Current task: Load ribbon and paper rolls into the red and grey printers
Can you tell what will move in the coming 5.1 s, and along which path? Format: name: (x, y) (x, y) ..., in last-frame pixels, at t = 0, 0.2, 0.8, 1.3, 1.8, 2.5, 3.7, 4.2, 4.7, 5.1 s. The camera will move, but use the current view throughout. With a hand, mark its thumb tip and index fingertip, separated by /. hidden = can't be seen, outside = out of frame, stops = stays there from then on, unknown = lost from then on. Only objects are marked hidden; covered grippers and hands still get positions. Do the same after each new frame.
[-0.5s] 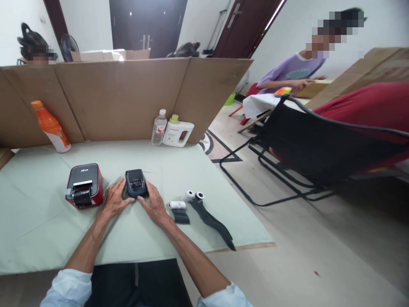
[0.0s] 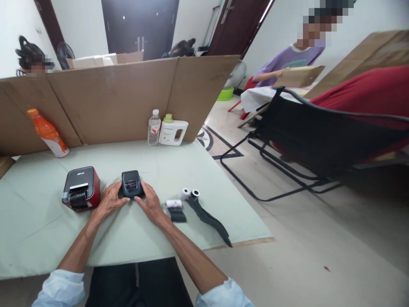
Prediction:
left hand: (128, 199)/(126, 183) (128, 198)/(126, 182) (119, 187)/(125, 181) (119, 186)/(124, 180) (126, 197)/(124, 180) (130, 197)/(124, 178) (123, 180)/(121, 172) stops

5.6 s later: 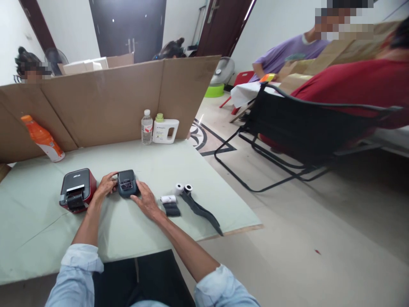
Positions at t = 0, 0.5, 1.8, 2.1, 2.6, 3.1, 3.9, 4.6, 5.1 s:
thin black and grey roll: hidden hidden (125, 180) (125, 180) (127, 180) (127, 179) (123, 174) (132, 172) (150, 178)
left hand: (118, 183)/(119, 172) (118, 182)/(118, 173) (117, 171)/(117, 167) (121, 183)/(121, 179) (124, 188)/(125, 180) (124, 178)/(126, 181) (122, 182)/(123, 175) (132, 179)/(131, 175) (146, 183)/(146, 182)
right hand: (132, 195)/(133, 179) (132, 195)/(133, 180) (131, 196)/(133, 181) (131, 196)/(132, 180) (131, 195)/(132, 179) (134, 185)/(128, 173) (123, 169)/(127, 174) (130, 161)/(134, 167) (151, 171)/(150, 176)

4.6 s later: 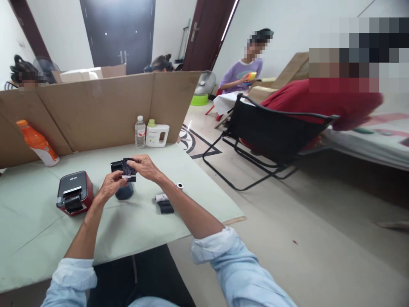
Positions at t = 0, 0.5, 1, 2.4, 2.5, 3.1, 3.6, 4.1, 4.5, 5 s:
white roll with short black strip: (162, 199) (162, 199) (162, 199) (163, 198) (160, 200) (147, 196) (139, 196) (133, 201) (130, 199) (135, 200)
thin black and grey roll: (129, 172) (146, 177) (157, 181) (164, 186) stops
left hand: (130, 179)/(128, 177) (142, 183)/(142, 182) (152, 181)/(159, 180) (155, 201)/(159, 197) (153, 202)/(157, 199) (144, 198)/(142, 192) (137, 200)/(134, 193) (133, 207)/(132, 198) (129, 203)/(128, 194) (130, 206)/(133, 197)
right hand: (127, 162)/(131, 168) (147, 171)/(146, 176) (173, 190)/(167, 190) (175, 197)/(172, 193) (175, 198)/(171, 195) (168, 205)/(165, 201) (143, 205)/(141, 211) (138, 213)/(135, 220) (134, 211)/(133, 215) (139, 205)/(137, 209)

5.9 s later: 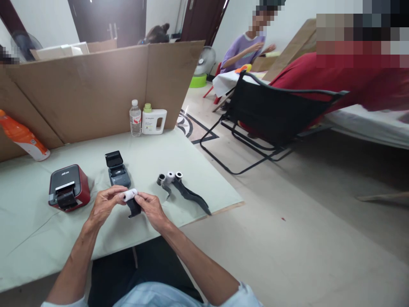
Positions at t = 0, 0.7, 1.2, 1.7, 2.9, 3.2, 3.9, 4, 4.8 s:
white roll with short black strip: (130, 196) (129, 195) (120, 185) (120, 185) (118, 174) (118, 173) (117, 173) (116, 174) hidden
left hand: (126, 194)/(127, 191) (129, 199)/(129, 192) (118, 186)/(121, 183) (119, 184)/(120, 183) (116, 173)/(119, 173) (115, 172)/(118, 170) (112, 170)/(111, 160) (111, 171)/(112, 162) (112, 175)/(113, 167)
right hand: (134, 195)/(128, 195) (133, 194)/(130, 192) (126, 200)/(125, 182) (133, 195)/(119, 186) (122, 181)/(118, 181) (122, 180)/(117, 180) (119, 181)/(116, 179) stops

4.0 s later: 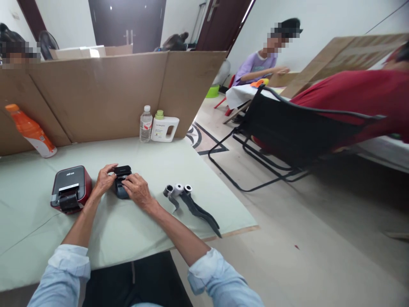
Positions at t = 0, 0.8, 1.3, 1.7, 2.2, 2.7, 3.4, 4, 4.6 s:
left hand: (116, 175)/(119, 165) (118, 179)/(120, 171) (117, 181)/(121, 171) (118, 180)/(121, 171) (118, 179)/(121, 173) (117, 183)/(122, 176) (124, 196)/(120, 178) (126, 196)/(120, 178) (127, 189)/(121, 166)
right hand: (124, 185)/(121, 185) (123, 184)/(121, 184) (123, 182)/(121, 183) (122, 183)/(121, 181) (122, 186)/(119, 184) (123, 191)/(120, 190) (125, 195)/(128, 176) (126, 192)/(130, 172) (124, 188)/(132, 167)

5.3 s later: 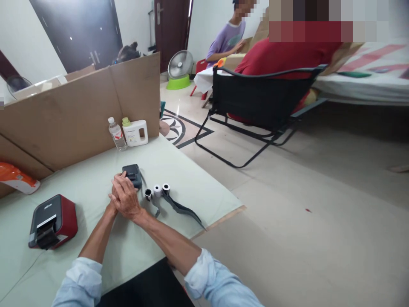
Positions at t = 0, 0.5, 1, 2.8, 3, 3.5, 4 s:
red and black printer: (53, 222) (53, 222) (52, 235) (93, 220) (91, 220) (93, 221) (85, 231)
wide black ribbon roll: (46, 235) (46, 235) (46, 235) (46, 235) (46, 235) (99, 219) (95, 214)
right hand: (112, 193)/(111, 178) (119, 198)/(117, 186) (76, 246)/(78, 213) (105, 233)/(106, 204) (104, 234)/(104, 204) (105, 231)/(107, 201) (94, 210)/(88, 212)

